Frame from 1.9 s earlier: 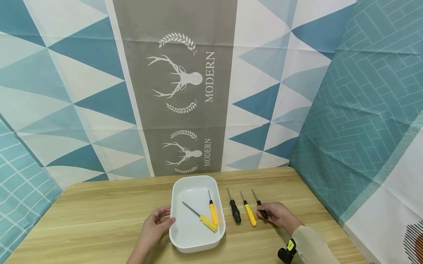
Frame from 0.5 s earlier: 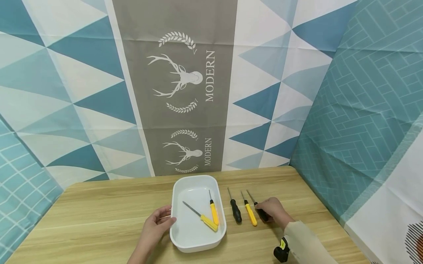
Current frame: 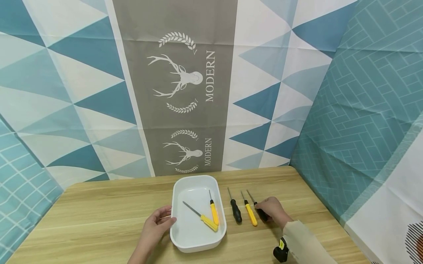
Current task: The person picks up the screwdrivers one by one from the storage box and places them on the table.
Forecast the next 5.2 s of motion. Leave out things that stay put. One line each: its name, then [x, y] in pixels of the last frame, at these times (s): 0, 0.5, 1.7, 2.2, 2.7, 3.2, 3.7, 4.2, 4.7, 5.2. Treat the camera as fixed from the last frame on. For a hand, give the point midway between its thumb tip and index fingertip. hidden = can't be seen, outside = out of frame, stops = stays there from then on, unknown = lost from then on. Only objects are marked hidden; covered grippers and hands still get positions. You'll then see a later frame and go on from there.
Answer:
left hand: [169, 214] [169, 214] [169, 214] [163, 212] [161, 213] [163, 210] [173, 204] [187, 209] [195, 212] [196, 215]
right hand: [255, 211] [255, 209] [252, 197] [228, 198] [219, 202] [215, 205] stops

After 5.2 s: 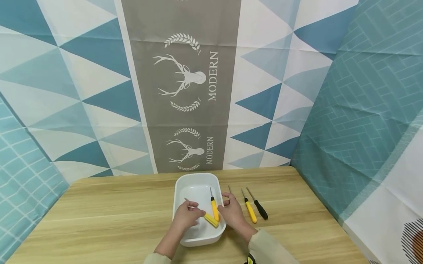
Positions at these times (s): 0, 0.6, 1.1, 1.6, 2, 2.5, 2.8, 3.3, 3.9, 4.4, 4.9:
long yellow-handled screwdriver: [204, 215] [204, 215] [205, 215] [205, 215] [205, 215] [203, 213] [202, 212] [202, 209] [202, 204] [205, 200] [197, 198]
left hand: [197, 211] [197, 213] [198, 217] [199, 216] [199, 216] [198, 216] [197, 216] [200, 214] [199, 208] [202, 204] [195, 202]

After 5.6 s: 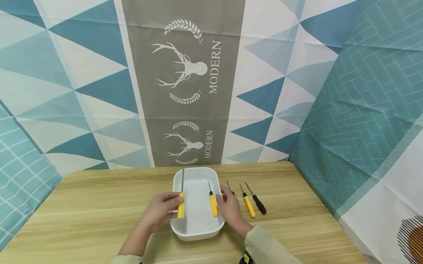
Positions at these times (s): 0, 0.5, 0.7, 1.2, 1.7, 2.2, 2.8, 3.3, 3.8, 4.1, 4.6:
long yellow-handled screwdriver: [182, 195] [169, 201] [163, 203] [156, 207] [155, 209] [150, 209] [144, 212] [138, 214] [135, 217] [133, 217] [132, 217]
left hand: [178, 198] [164, 202] [158, 205] [151, 212] [149, 214] [144, 215] [137, 218] [132, 220] [128, 222] [127, 222] [124, 223]

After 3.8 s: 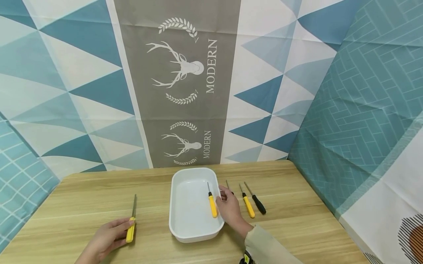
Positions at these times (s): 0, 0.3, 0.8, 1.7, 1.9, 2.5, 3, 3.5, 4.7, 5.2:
long yellow-handled screwdriver: [133, 219] [131, 219] [129, 220] [129, 223] [129, 223] [129, 223] [128, 223] [127, 228] stops
left hand: [126, 225] [125, 225] [122, 225] [123, 227] [125, 228] [124, 229] [122, 230] [116, 226] [131, 209] [136, 207]

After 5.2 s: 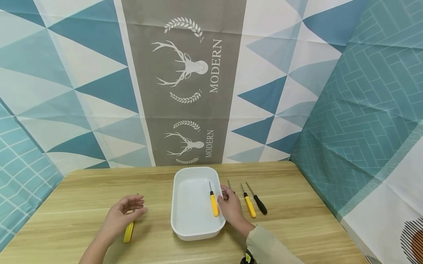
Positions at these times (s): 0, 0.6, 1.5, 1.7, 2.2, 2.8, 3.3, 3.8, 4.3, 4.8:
left hand: [139, 204] [149, 199] [161, 196] [165, 195] [174, 194] [184, 192] [193, 194] [197, 196] [204, 197] [210, 200]

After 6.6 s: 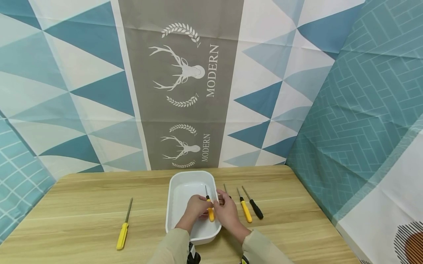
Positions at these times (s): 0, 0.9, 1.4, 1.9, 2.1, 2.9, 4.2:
short orange-yellow screwdriver with black collar: [210, 203] [211, 204] [212, 204] [209, 201] [207, 199] [199, 195] [186, 194]
left hand: [205, 206] [207, 210] [207, 208] [205, 208] [203, 205] [196, 201] [181, 201]

